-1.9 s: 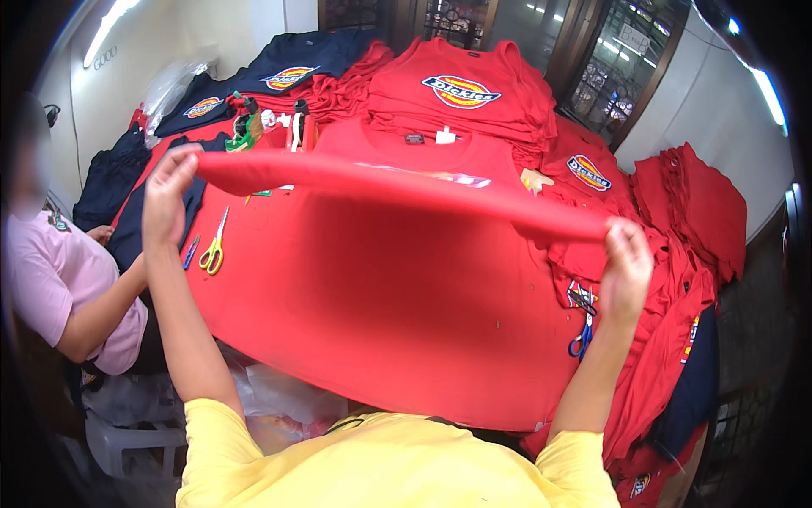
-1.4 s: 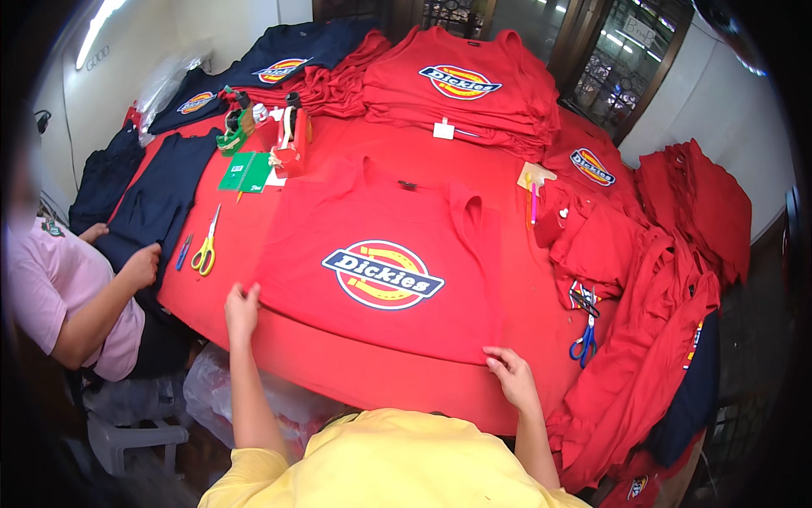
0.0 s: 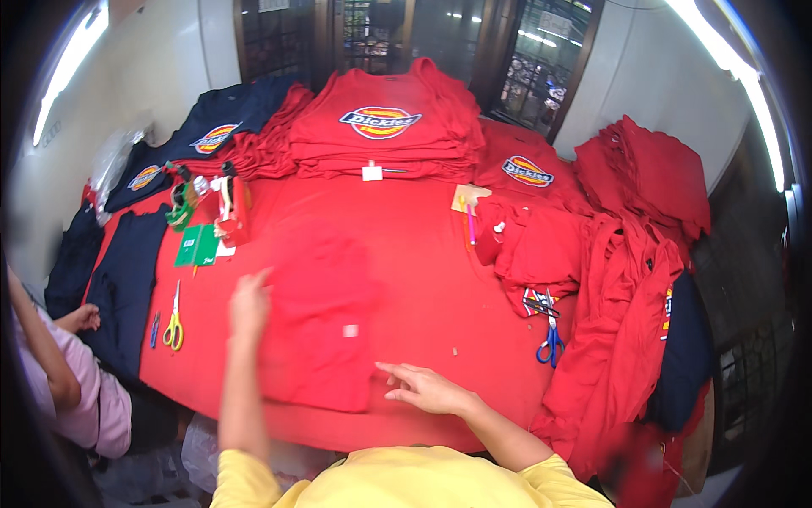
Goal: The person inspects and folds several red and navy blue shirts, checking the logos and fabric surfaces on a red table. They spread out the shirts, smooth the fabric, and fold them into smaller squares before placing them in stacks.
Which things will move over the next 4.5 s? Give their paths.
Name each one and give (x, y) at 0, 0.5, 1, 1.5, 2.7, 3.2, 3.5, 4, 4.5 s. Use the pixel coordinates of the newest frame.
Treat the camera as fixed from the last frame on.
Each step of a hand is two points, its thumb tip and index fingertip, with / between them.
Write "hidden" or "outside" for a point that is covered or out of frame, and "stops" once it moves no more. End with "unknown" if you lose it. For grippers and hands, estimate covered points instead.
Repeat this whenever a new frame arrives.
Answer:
red sleeveless Dickies shirt: (317, 320) (240, 319) (214, 321) stops
red sleeveless Dickies shirt: (525, 171) (525, 171) (508, 167) (497, 107) (334, 354) (355, 348) (346, 347) (328, 368) (295, 428)
left hand: (267, 289)/(267, 270) (237, 322)/(217, 302) (237, 334)/(214, 308) (237, 327)/(216, 302) (250, 303)/(225, 278) (258, 416)/(257, 400) (268, 413)/(261, 397) (275, 398)/(256, 390) (175, 378)/(183, 368)
right hand: (390, 388)/(384, 361) (372, 340)/(370, 332) (455, 188)/(459, 188) (493, 49)/(494, 42) (446, 276)/(446, 259) (490, 388)/(493, 385) (499, 343)/(498, 345) (536, 299)/(522, 284) (588, 288)/(572, 261)

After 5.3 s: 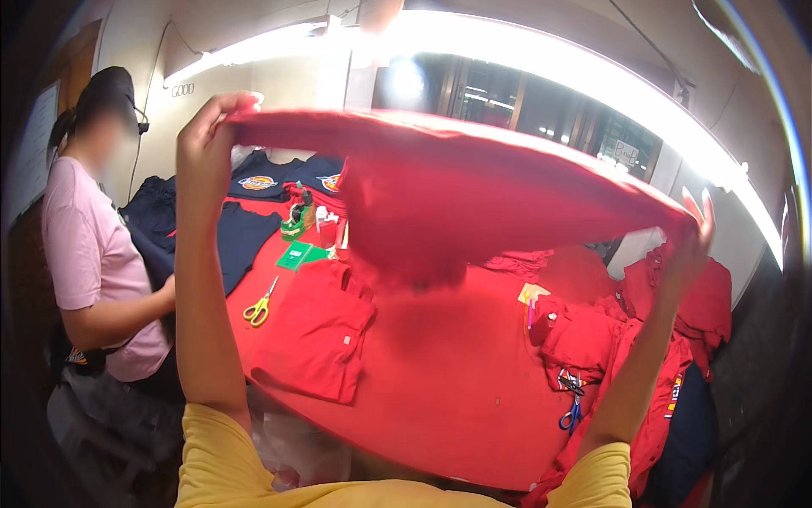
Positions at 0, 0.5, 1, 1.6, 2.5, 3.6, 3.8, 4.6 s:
red sleeveless Dickies shirt: (444, 184) (416, 337) (403, 361) (405, 370) (421, 392) (407, 383) (412, 397) (412, 397)
left hand: (231, 129)/(252, 114) (278, 383)/(293, 378) (260, 411)/(271, 404) (271, 427)/(275, 420) (501, 331)/(498, 328) (494, 409)/(510, 393) (508, 376)/(518, 355) (464, 314)/(468, 308)
right hand: (683, 223)/(676, 208) (534, 438)/(536, 432) (513, 475)/(514, 472) (500, 482)/(510, 485) (496, 495)/(501, 501) (457, 452)/(493, 437) (457, 466)/(493, 449) (524, 499)/(532, 482)

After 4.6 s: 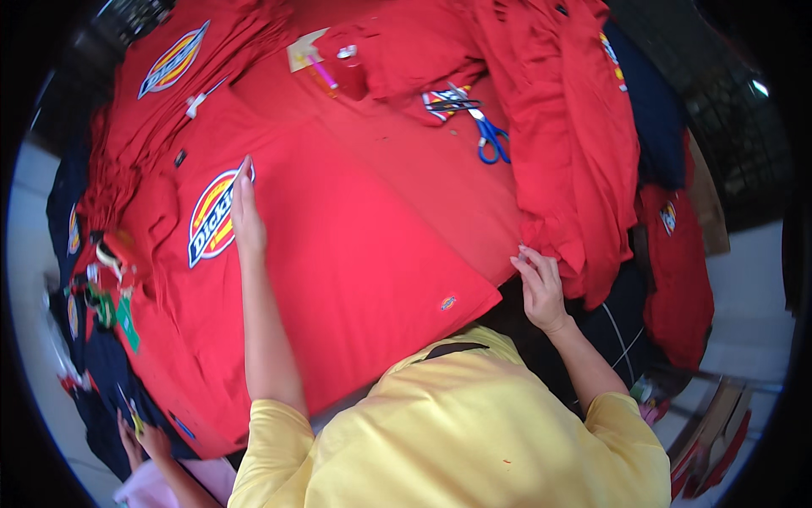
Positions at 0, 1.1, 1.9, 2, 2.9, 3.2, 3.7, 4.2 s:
red sleeveless Dickies shirt: (324, 260) (324, 260) (313, 249) (316, 249) (340, 228) (344, 231) (328, 245) (296, 270)
left hand: (242, 179)/(245, 159) (381, 343)/(343, 329) (313, 405)/(315, 410) (314, 407)/(316, 411) (378, 385)/(363, 385) (377, 384)/(363, 389) (352, 413)/(344, 415) (326, 425)/(323, 424)
right hand: (526, 278)/(517, 258) (243, 229)/(233, 197) (185, 235)/(185, 221) (189, 234)/(186, 220) (247, 174)/(238, 172) (240, 190)/(244, 177) (191, 194)/(198, 190) (176, 264)/(174, 270)

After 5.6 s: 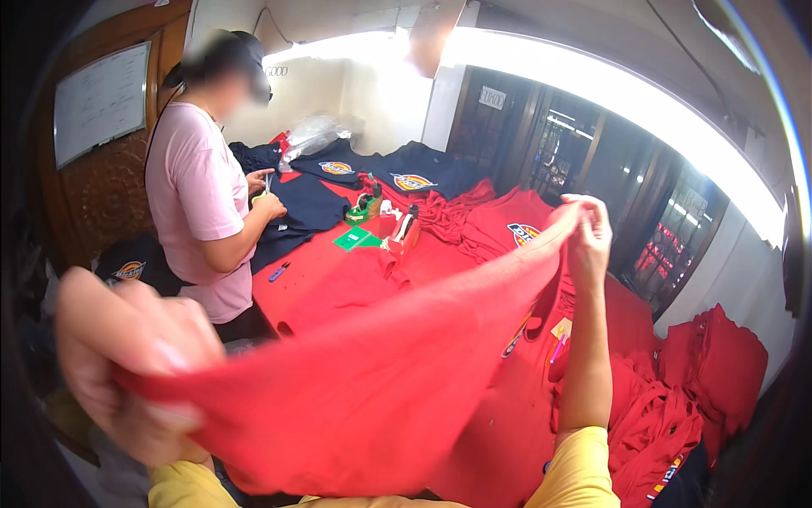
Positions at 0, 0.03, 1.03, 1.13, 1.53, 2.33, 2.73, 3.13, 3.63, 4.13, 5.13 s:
red sleeveless Dickies shirt: (406, 375) (413, 380) outside (456, 504) (447, 392) (414, 394) (423, 388) (428, 402) (429, 385) (433, 375) (439, 378)
left hand: (256, 418)/(191, 358) (274, 442)/(205, 380) unknown
right hand: (567, 210)/(561, 206) (560, 211)/(554, 207) (637, 229)/(631, 223) (634, 214)/(627, 210) (522, 157)/(516, 158) (398, 299)/(398, 294) (464, 372)/(477, 357) (488, 401)/(501, 392) (433, 308)/(434, 304) (426, 312)/(434, 307) (502, 306)/(501, 304)

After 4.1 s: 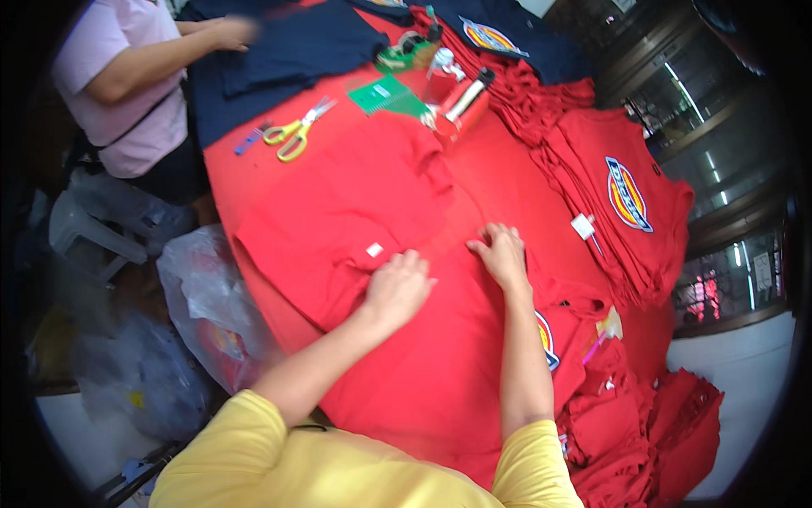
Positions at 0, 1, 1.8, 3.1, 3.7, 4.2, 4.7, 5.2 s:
red sleeveless Dickies shirt: (450, 343) (455, 340) (457, 323) (462, 309) (461, 309) (463, 308) (455, 316) (455, 316)
left hand: (430, 282)/(418, 270) (474, 244)/(464, 244) (470, 231)/(462, 232) (473, 233)/(465, 232) (472, 232)/(463, 232) (472, 228)/(462, 229) (473, 229)/(463, 231) (477, 232)/(468, 232)
right hand: (471, 243)/(484, 238) (564, 264)/(562, 258) (535, 250)/(550, 238) (558, 252)/(565, 243) (558, 254)/(566, 241) (553, 277)/(569, 272) (555, 281)/(569, 275) (558, 285)/(570, 278)

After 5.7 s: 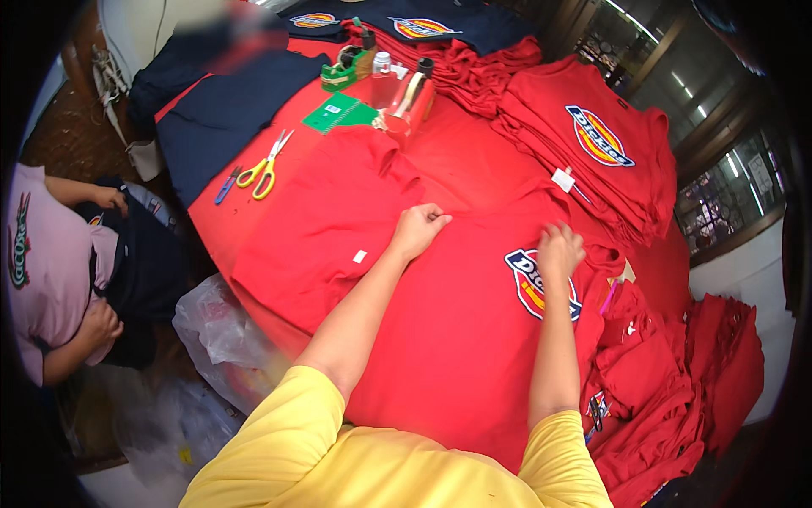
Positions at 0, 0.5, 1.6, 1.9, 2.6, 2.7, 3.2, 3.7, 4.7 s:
red sleeveless Dickies shirt: (463, 317) (462, 325) (447, 328) (444, 337) (436, 336) (435, 339) (436, 334) (442, 341) (467, 367)
left hand: (449, 218)/(440, 219) (439, 249)/(435, 250) (384, 321)/(376, 320) (377, 337)/(365, 337) (384, 311)/(374, 315) (381, 324)/(369, 323) (334, 375)/(320, 369) (322, 378)/(314, 373) (311, 389)/(308, 378)
right hand: (544, 234)/(550, 227) (452, 212)/(455, 213) (441, 218)/(450, 216) (445, 211)/(455, 210) (447, 208)/(458, 208) unknown

